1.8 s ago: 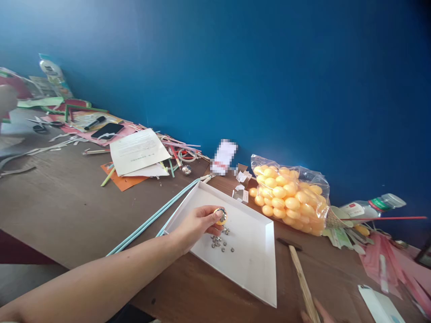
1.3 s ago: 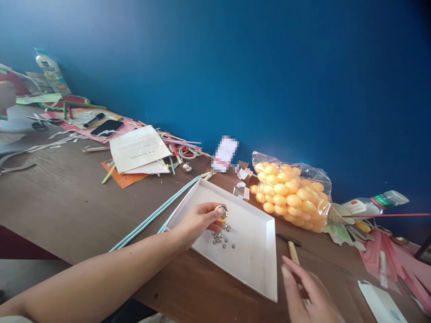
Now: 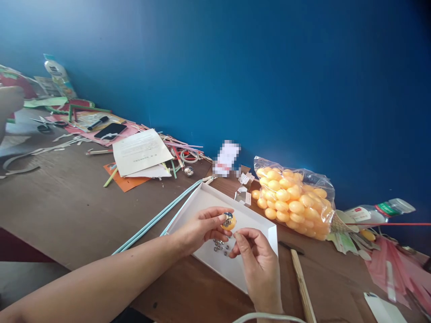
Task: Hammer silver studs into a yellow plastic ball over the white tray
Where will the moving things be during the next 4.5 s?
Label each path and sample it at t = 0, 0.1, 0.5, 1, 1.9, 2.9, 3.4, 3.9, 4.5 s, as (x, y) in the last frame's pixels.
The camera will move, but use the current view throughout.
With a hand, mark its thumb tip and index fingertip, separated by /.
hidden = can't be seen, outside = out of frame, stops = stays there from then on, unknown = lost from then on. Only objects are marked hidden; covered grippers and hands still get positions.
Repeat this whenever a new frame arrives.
left hand: (227, 216)/(233, 212) (228, 219)/(234, 214) (228, 219)/(235, 215) (230, 221)/(235, 215) (230, 224)/(236, 216) (233, 225)/(237, 217) stops
right hand: (239, 233)/(238, 237) (240, 234)/(238, 237) (248, 236)/(247, 241) (248, 235)/(244, 243) (241, 235)/(241, 235) (240, 236)/(238, 237) stops

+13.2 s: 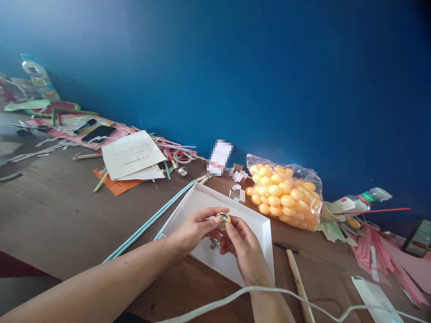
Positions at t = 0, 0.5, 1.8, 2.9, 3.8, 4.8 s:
yellow ball with silver studs: (224, 222) (226, 225) (216, 211) (221, 219) (225, 224) (226, 227)
left hand: (224, 218)/(231, 212) (227, 222)/(233, 215) (212, 199)/(221, 203) (226, 218)/(226, 212) (226, 216)/(229, 213) (231, 224)/(232, 217)
right hand: (230, 222)/(223, 219) (231, 226)/(224, 223) (228, 243)/(225, 247) (241, 232)/(241, 234) (239, 232)/(238, 232) (236, 230)/(235, 234)

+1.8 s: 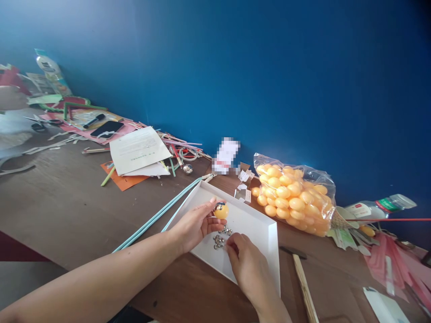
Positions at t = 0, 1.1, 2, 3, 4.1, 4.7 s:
yellow ball with silver studs: (220, 211) (225, 219) (229, 225) (230, 228) stops
left hand: (217, 199)/(226, 203) (231, 219)/(230, 212) (231, 217)/(234, 214) (236, 226)/(236, 218) (238, 229)/(237, 221) (238, 230)/(238, 222)
right hand: (231, 244)/(228, 248) (246, 234)/(246, 236) (244, 234)/(243, 234) (240, 232)/(239, 235) (242, 233)/(242, 244) (241, 235)/(242, 247)

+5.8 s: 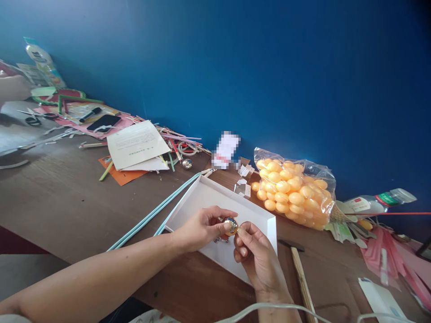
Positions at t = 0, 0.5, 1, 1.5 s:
right hand: (241, 228)/(242, 235) (240, 227)/(240, 226) stops

